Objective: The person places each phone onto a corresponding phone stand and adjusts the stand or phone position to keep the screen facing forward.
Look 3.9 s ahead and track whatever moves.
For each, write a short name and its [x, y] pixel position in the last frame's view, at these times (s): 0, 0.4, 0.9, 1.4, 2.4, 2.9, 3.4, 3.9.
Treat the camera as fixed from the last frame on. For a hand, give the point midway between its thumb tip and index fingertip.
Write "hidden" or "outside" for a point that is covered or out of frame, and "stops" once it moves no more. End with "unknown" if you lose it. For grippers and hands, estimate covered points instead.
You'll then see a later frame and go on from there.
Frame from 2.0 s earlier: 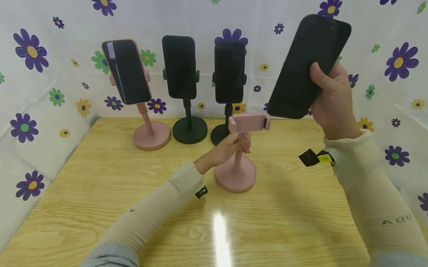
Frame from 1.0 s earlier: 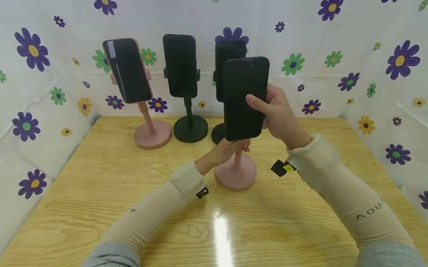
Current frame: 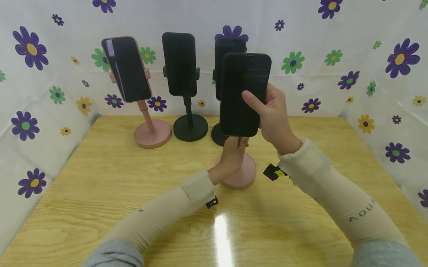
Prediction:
black smartphone: [244, 94] [248, 93] [274, 68] [270, 70] [269, 74] [271, 74] [251, 103] [256, 83]
right hand: [235, 89] [241, 86] [265, 64] [258, 69] [267, 58] [265, 65] [244, 91] [250, 69]

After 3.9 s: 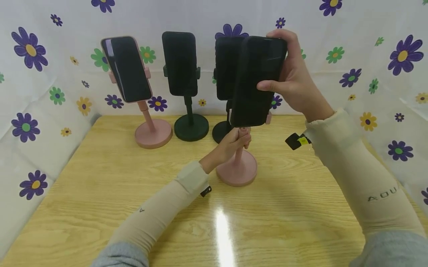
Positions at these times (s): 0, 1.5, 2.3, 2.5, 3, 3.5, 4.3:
black smartphone: [257, 82] [263, 82] [254, 81] [253, 81] [254, 84] [251, 93] [251, 106]
right hand: [252, 68] [256, 70] [244, 67] [244, 69] [244, 70] [242, 79] [250, 78]

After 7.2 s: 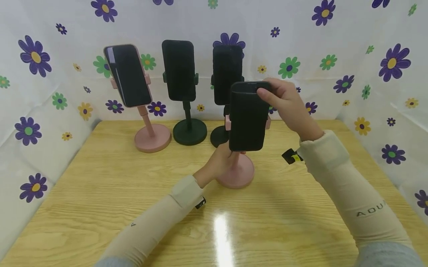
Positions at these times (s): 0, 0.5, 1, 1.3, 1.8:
black smartphone: [249, 116] [277, 109] [297, 95] [299, 89] hidden
pink phone stand: [237, 156] [261, 150] [277, 134] [280, 128] hidden
left hand: [236, 146] [256, 137] [273, 122] [275, 117] unknown
right hand: [246, 94] [274, 88] [306, 80] [322, 87] unknown

